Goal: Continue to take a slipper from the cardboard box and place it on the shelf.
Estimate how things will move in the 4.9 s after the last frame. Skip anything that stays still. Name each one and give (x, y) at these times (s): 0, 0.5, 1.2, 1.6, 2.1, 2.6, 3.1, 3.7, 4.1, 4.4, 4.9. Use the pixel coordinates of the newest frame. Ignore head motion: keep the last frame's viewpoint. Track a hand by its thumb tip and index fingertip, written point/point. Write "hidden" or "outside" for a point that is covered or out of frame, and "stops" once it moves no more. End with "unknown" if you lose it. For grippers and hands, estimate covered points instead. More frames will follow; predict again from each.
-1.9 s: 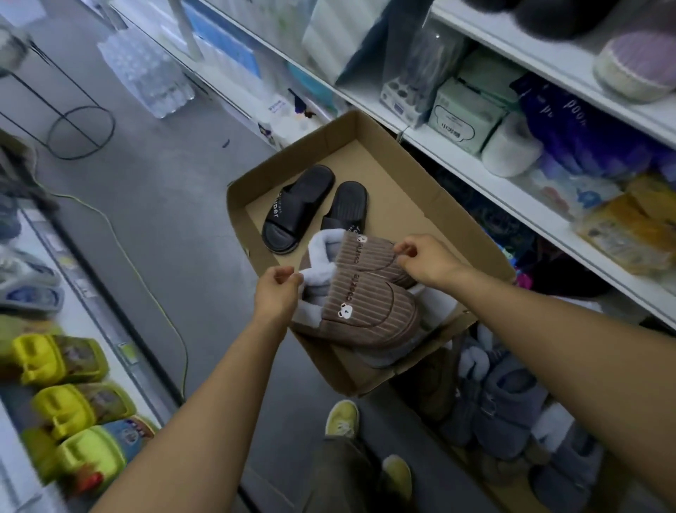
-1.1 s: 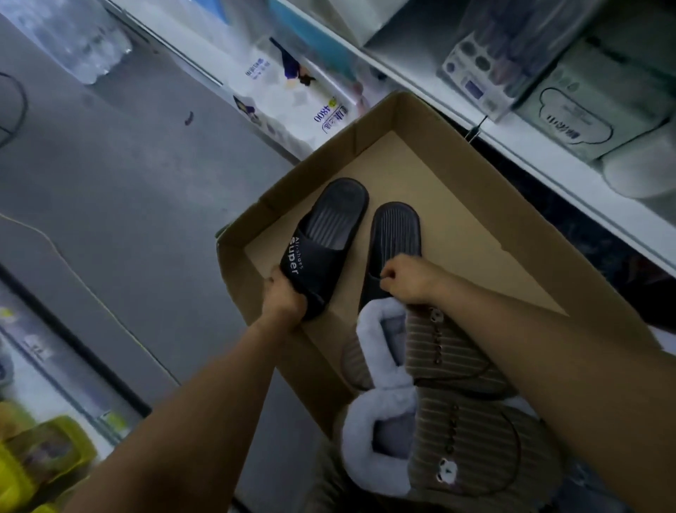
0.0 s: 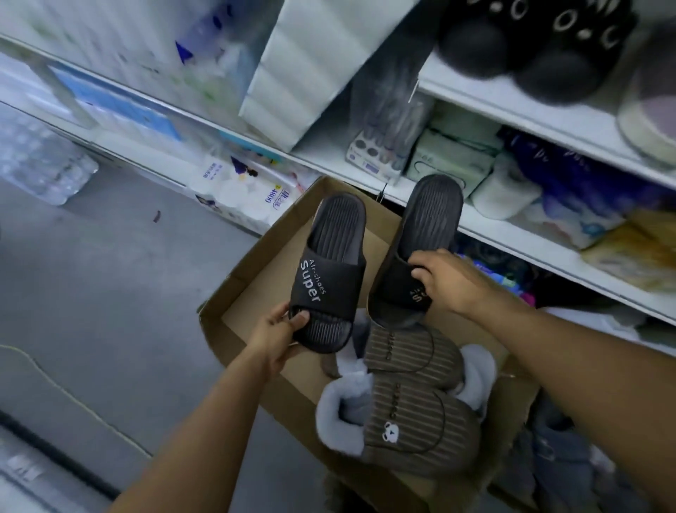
black slide sandal with Super lettering: (330, 272) (568, 374) hidden hidden hidden hidden hidden hidden hidden hidden hidden
black slide sandal with white sole edge: (416, 252) outside hidden hidden hidden hidden hidden hidden hidden hidden hidden
left hand: (308, 315)/(308, 300) (488, 411)/(485, 374) outside outside unknown
right hand: (415, 269)/(413, 275) outside unknown

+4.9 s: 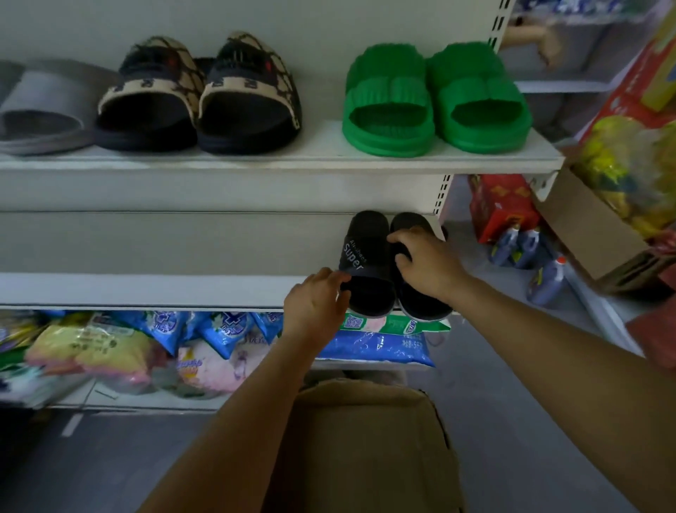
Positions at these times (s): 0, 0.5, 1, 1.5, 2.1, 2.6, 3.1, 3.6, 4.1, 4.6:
black slide sandal with Super lettering: (368, 262) (298, 291) hidden hidden hidden hidden hidden hidden hidden hidden
black slide sandal with white sole edge: (419, 267) (354, 296) hidden hidden hidden hidden hidden hidden hidden hidden
left hand: (347, 285)/(348, 269) (84, 373)/(68, 318) outside unknown
right hand: (398, 255)/(388, 235) (138, 328)/(147, 271) outside outside outside outside outside outside outside outside

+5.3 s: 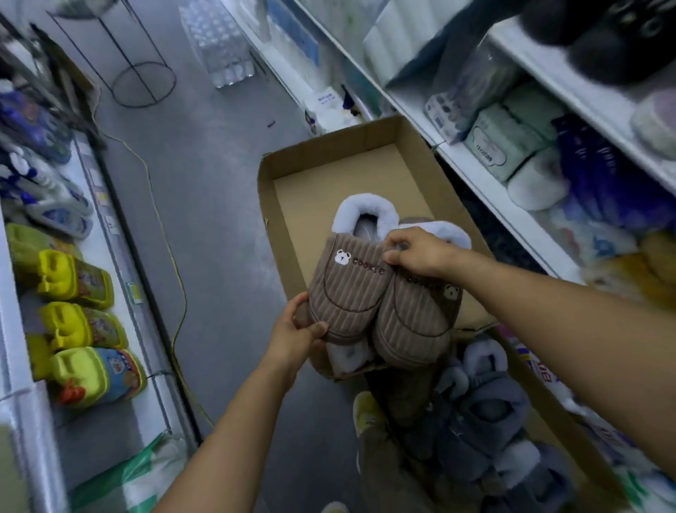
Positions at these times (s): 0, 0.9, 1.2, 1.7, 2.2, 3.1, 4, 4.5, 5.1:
brown corduroy bear slipper: (352, 271) outside outside outside outside outside stops
brown corduroy bear slipper: (421, 298) outside outside outside outside outside outside stops
left hand: (325, 327)/(313, 297) outside outside outside outside outside outside (585, 450)/(563, 399) (372, 333)/(354, 309)
right hand: (384, 253)/(387, 257) outside outside unknown

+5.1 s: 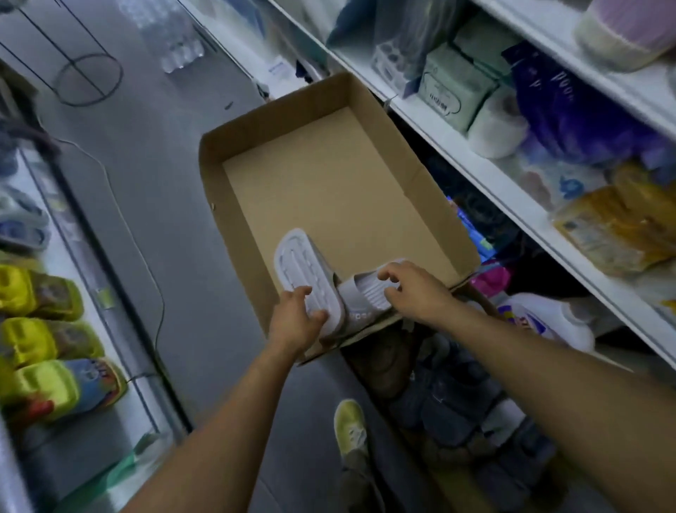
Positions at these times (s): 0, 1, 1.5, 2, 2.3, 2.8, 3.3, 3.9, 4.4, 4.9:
light gray slide sandal: (307, 279) (312, 254) (324, 210) (336, 243) (340, 256) (338, 249) (373, 246) outside hidden hidden
light gray slide sandal: (370, 296) (370, 296) (370, 296) (370, 296) (370, 296) (355, 294) (407, 300) outside hidden hidden
left hand: (326, 310)/(307, 287) (319, 265)/(282, 250) (323, 252)/(303, 237) (300, 323)/(304, 321) (298, 310)/(306, 314) (299, 303)/(307, 305) (313, 261)/(310, 250) outside unknown
right hand: (387, 286)/(381, 276) (350, 239)/(345, 259) (339, 205)/(340, 214) (345, 241)/(351, 253) (356, 251)/(353, 262) (343, 255)/(345, 263) (399, 253)/(408, 268) outside unknown

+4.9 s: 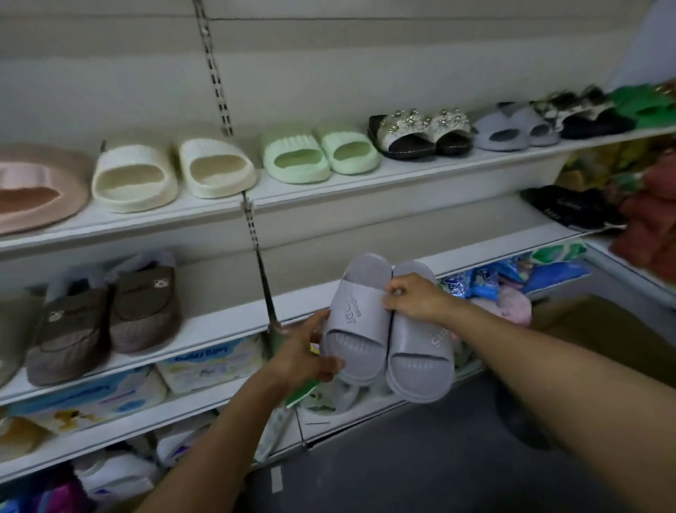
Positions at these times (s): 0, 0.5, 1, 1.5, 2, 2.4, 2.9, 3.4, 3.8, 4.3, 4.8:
light gray slide sandal: (359, 318) (465, 257) (509, 229) (508, 219) (506, 223) (506, 223) hidden hidden hidden hidden hidden
light gray slide sandal: (419, 334) (513, 272) (547, 224) (539, 213) (542, 212) (542, 212) hidden hidden hidden hidden hidden
left hand: (345, 364)/(336, 312) (464, 284)/(450, 248) (529, 251)/(497, 231) (529, 236)/(498, 221) (505, 221)/(490, 213) (495, 247)/(460, 247) (403, 462)/(355, 441) outside outside outside outside
right hand: (384, 301)/(384, 305) (487, 241)/(483, 244) (528, 212)/(513, 209) (523, 203)/(508, 202) (531, 202)/(516, 198) (519, 233)/(501, 227) (431, 351)/(405, 335) outside outside outside outside

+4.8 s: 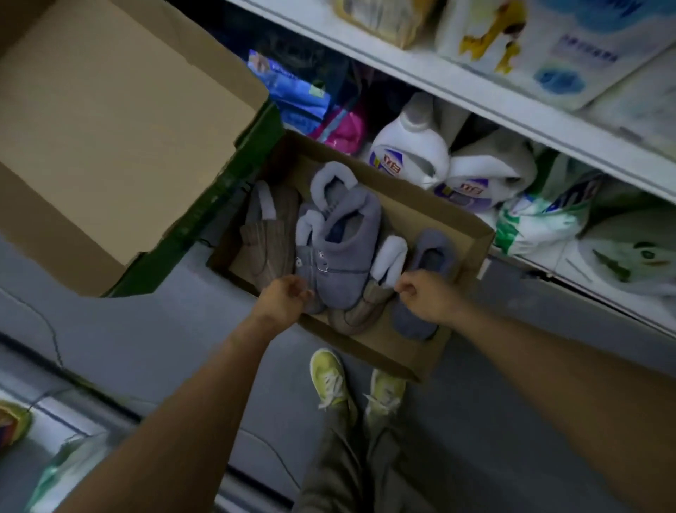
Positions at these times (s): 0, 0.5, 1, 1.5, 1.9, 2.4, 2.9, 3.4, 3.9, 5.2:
brown ribbed fleece-lined slipper: (270, 238) (270, 239) (274, 237) (280, 226) (303, 246) (361, 262) (358, 256) (410, 243) outside hidden
brown ribbed fleece-lined slipper: (370, 288) (370, 287) (372, 287) (379, 288) (411, 289) (423, 268) (411, 264) (485, 267) outside hidden
left hand: (307, 292)/(305, 286) (269, 270)/(259, 274) (268, 272)/(263, 276) (279, 270)/(280, 270) (288, 300)/(292, 295) (331, 303)/(333, 292) (327, 298)/(327, 284) (345, 297)/(334, 259) (494, 377)/(481, 268) unknown
right hand: (405, 291)/(414, 300) (372, 284)/(375, 265) (366, 293)/(375, 260) (375, 296)/(372, 271) (401, 277)/(397, 275) (409, 266)/(401, 240) (394, 250)/(381, 244) (473, 235)/(462, 235) outside unknown

